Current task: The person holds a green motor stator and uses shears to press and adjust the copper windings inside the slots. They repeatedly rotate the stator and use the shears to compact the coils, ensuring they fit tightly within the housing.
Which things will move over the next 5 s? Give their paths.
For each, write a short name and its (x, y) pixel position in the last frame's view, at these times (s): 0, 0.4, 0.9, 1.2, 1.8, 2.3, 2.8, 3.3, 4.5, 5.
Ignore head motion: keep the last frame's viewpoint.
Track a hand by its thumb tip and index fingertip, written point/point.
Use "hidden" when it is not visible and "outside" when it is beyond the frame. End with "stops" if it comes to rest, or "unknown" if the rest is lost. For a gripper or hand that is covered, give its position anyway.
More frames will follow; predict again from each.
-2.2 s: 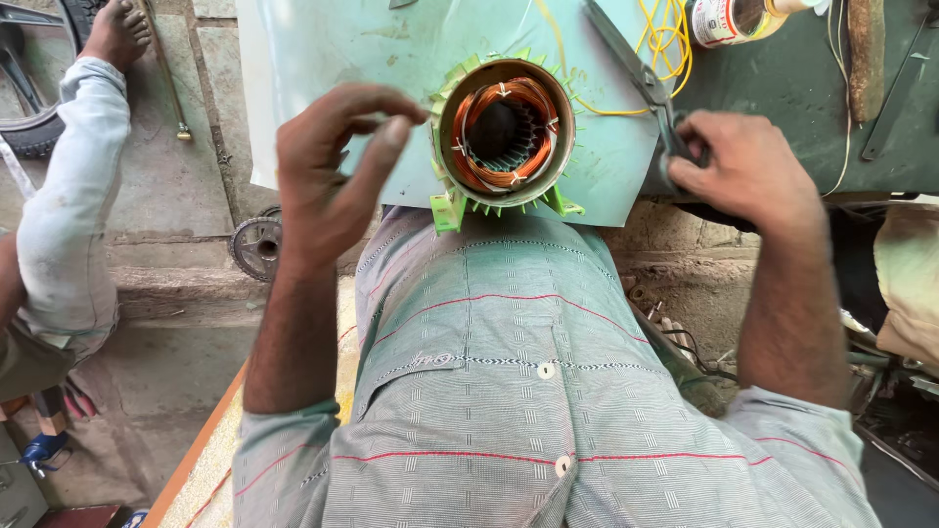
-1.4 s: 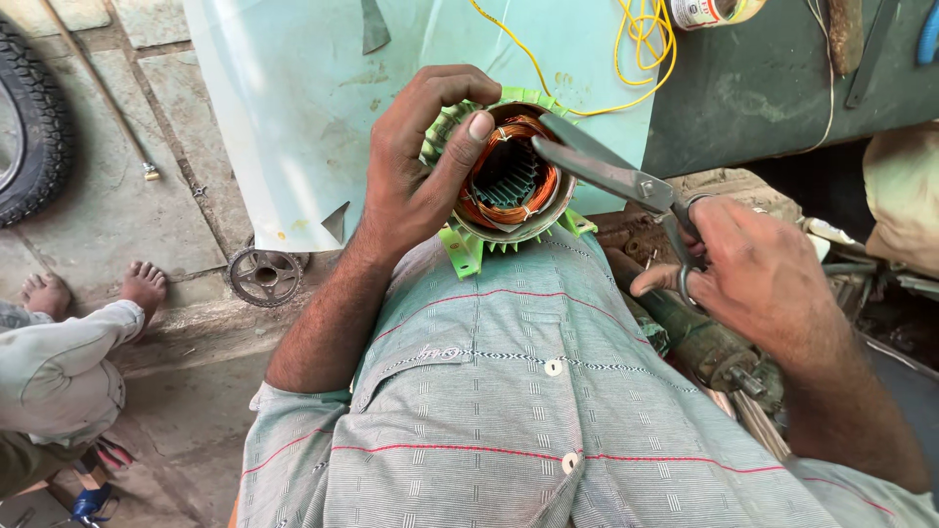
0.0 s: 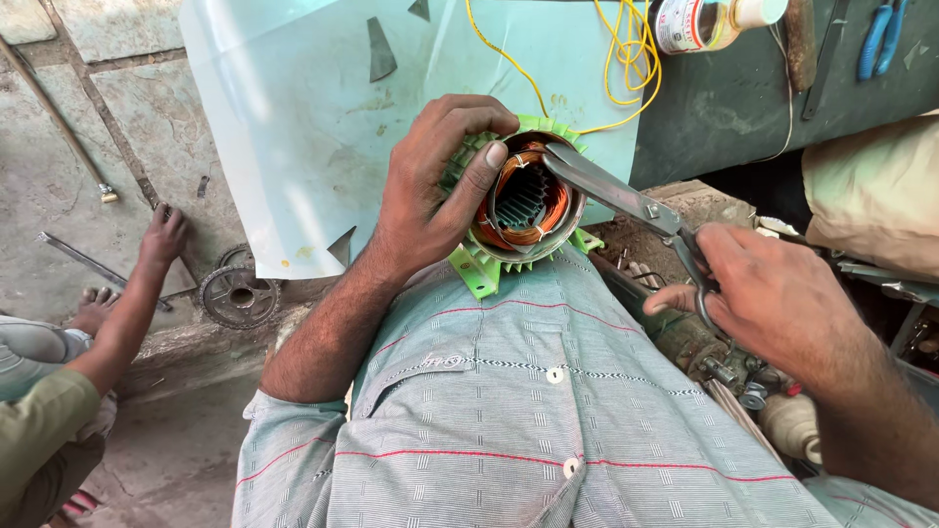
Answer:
green motor stator with copper windings: (519, 199) (525, 201) (523, 204) (522, 206) (523, 206) (515, 214) (515, 214) (511, 225) (487, 200) (487, 200)
large metal shears: (654, 214) (651, 207) (657, 204) (656, 204) (709, 161) (723, 167) (757, 148) stops
left hand: (500, 151)/(505, 127) (502, 155)/(508, 129) (502, 159)/(508, 133) (500, 159)/(505, 136) (500, 159)/(506, 136) (484, 218)/(468, 170) (509, 366)/(420, 240) (487, 316)/(441, 213) (519, 280)/(531, 253) (521, 282)/(531, 257)
right hand: (651, 307)/(715, 264) (645, 296)/(720, 253) (668, 290)/(733, 237) (672, 298)/(745, 244) (695, 256)/(736, 223) (682, 212)/(723, 230) (649, 213)/(666, 152) (595, 237)/(577, 183) (561, 250)/(538, 246) (547, 256)/(539, 253)

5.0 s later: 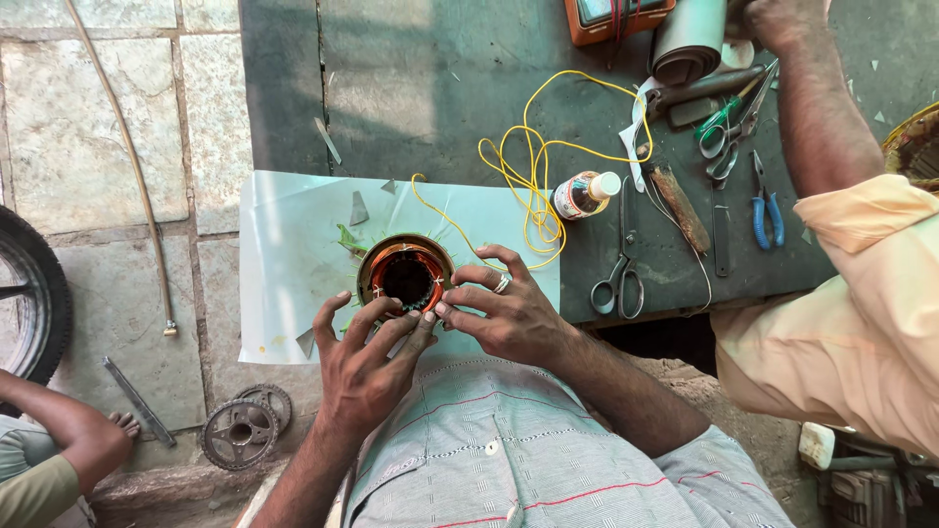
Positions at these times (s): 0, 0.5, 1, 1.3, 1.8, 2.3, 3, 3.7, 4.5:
green motor stator with copper windings: (406, 279) (410, 291) (405, 305) (398, 293) (398, 287) (407, 285) (410, 288) (407, 282) (411, 278)
left hand: (430, 339)/(432, 314) (441, 351)/(429, 321) (434, 358)/(417, 325) (427, 347)/(402, 326) (429, 343)/(408, 324) (436, 343)/(409, 317) (436, 347)/(408, 322) (435, 343)/(424, 323) (440, 342)/(423, 314)
right hand: (451, 322)/(441, 315) (454, 341)/(443, 322) (469, 358)/(456, 325) (480, 354)/(470, 321) (438, 348)/(423, 324) (444, 341)/(428, 323) (449, 336)/(423, 323) (439, 314)/(439, 237) (436, 309)/(433, 224)

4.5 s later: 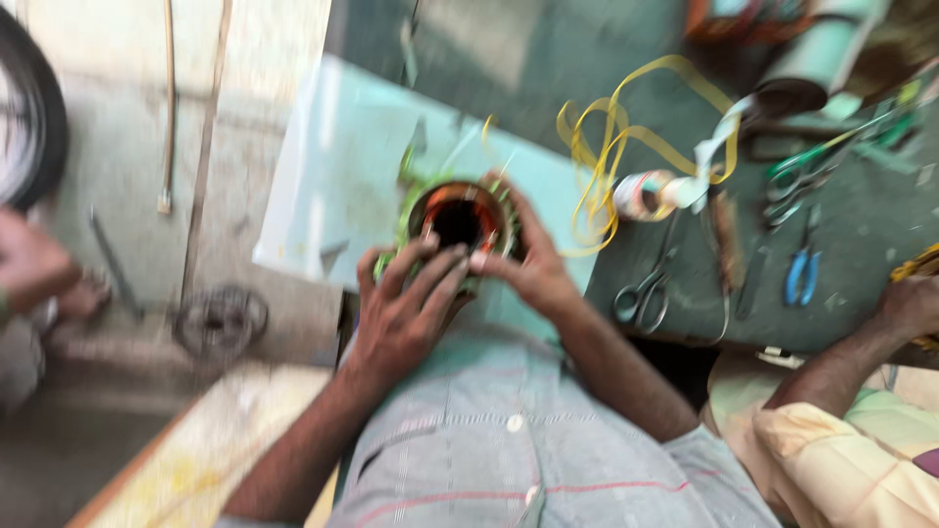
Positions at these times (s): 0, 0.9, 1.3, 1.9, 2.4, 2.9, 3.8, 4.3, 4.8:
green motor stator with copper windings: (456, 223) (446, 235) (442, 239) (438, 248) (433, 240) (437, 238) (434, 242) (436, 240) (428, 242)
left hand: (469, 296)/(463, 262) (395, 273)/(353, 213) (421, 283)/(365, 178) (424, 302)/(368, 165) (411, 288)/(374, 148) (423, 293)/(378, 146) (407, 271)/(397, 270) (408, 264)/(407, 261) (417, 282)/(392, 247)
right hand: (472, 262)/(495, 175) (487, 258)/(503, 187) (440, 284)/(500, 183) (449, 290)/(474, 191) (445, 289)/(461, 185) (449, 285)/(464, 180) (423, 285)/(427, 256) (431, 283)/(426, 255) (419, 289)/(420, 266)

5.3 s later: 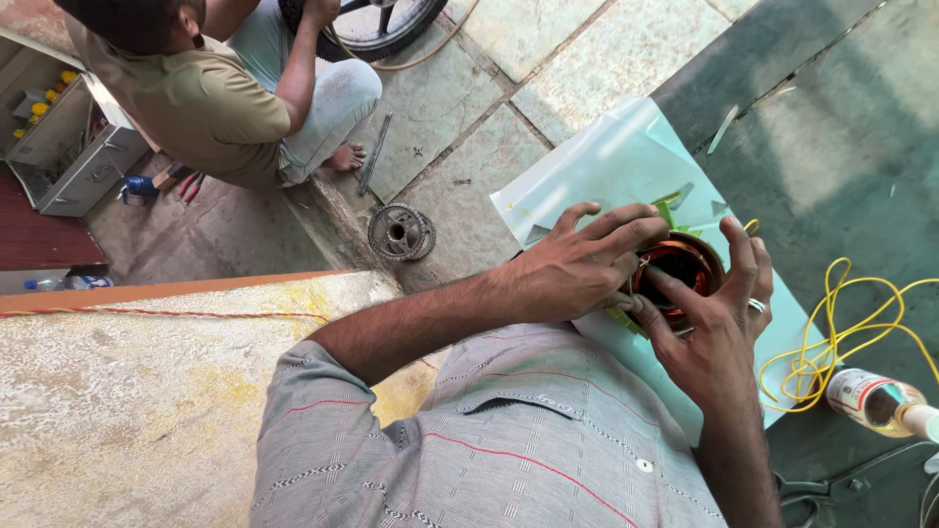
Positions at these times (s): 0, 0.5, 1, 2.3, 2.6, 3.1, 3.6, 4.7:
left hand: (630, 305)/(630, 266) (632, 315)/(642, 262) (612, 312)/(622, 288) (617, 294)/(607, 287) (622, 295)/(616, 281) (620, 297)/(617, 280) stops
right hand: (631, 313)/(649, 285) (624, 312)/(642, 281) (632, 300)/(654, 276) (618, 312)/(627, 283) (615, 314)/(628, 284) stops

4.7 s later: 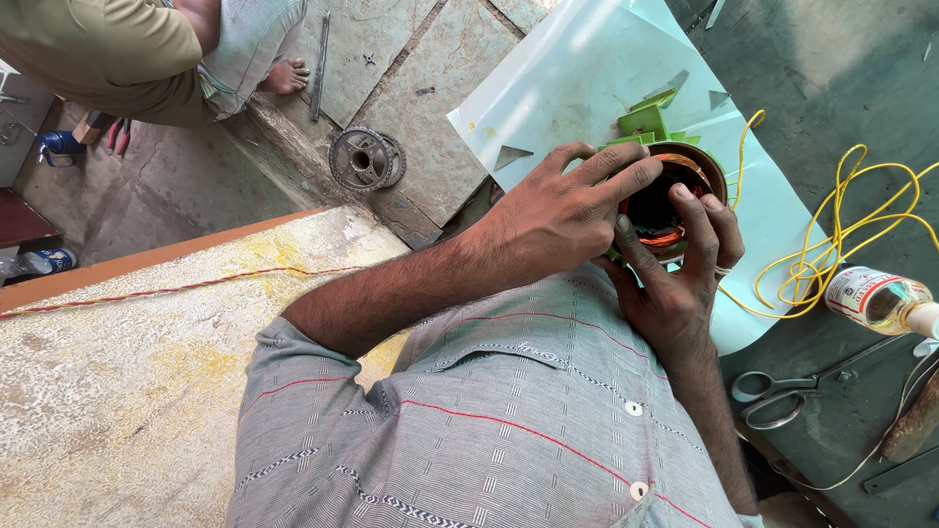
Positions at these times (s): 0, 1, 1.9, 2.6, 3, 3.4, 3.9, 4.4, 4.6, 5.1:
left hand: (604, 241)/(602, 220) (603, 243)/(604, 221) (604, 247)/(611, 221) (598, 239)/(604, 215) (609, 239)/(607, 202) (610, 221)/(639, 147) (610, 240)/(630, 120) (611, 245)/(645, 117) (616, 256)/(650, 110) (613, 260)/(678, 91)
right hand: (599, 257)/(615, 220) (599, 260)/(614, 225) (598, 263)/(613, 228) (594, 261)/(618, 234) (617, 283)/(656, 243) (677, 264)/(750, 209) (663, 268)/(749, 195) (666, 274)/(742, 194) (651, 268)/(745, 191) (632, 269)/(743, 173)

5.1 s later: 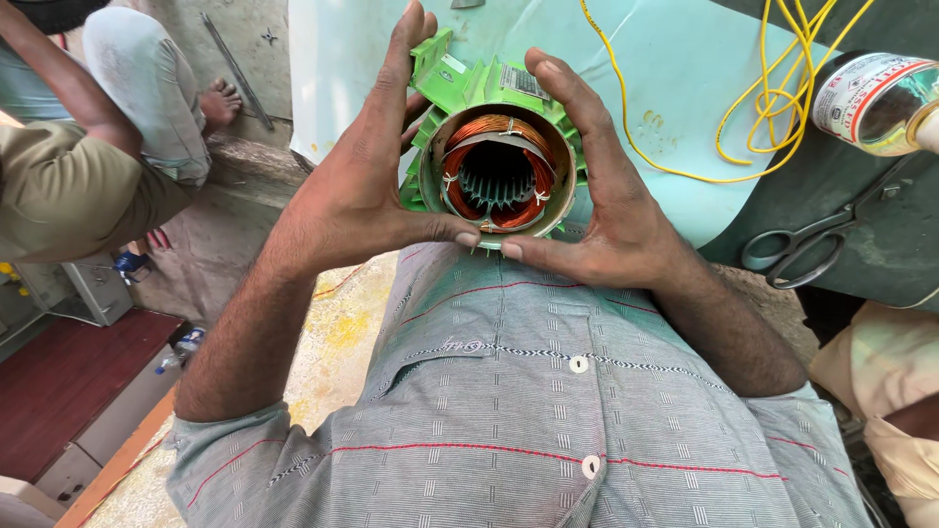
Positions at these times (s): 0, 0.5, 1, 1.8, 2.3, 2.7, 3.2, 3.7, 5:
green motor stator with copper windings: (494, 164) (473, 155) (470, 157) (474, 164) (458, 213) (463, 207) (460, 208) (458, 201) (469, 187)
left hand: (477, 253)/(394, 17) (477, 247)/(374, 20) (492, 242)/(371, 36) (475, 231)/(364, 40) (468, 267)/(322, 153) (453, 253)/(412, 216) (433, 251)/(411, 233) (445, 235)/(427, 226) (428, 240)/(416, 220)
right hand: (502, 251)/(549, 72) (486, 242)/(528, 68) (470, 242)/(510, 78) (487, 244)/(507, 85) (481, 273)/(536, 120) (480, 266)/(552, 198) (487, 257)/(545, 198) (470, 256)/(510, 201) (491, 241)/(526, 90)

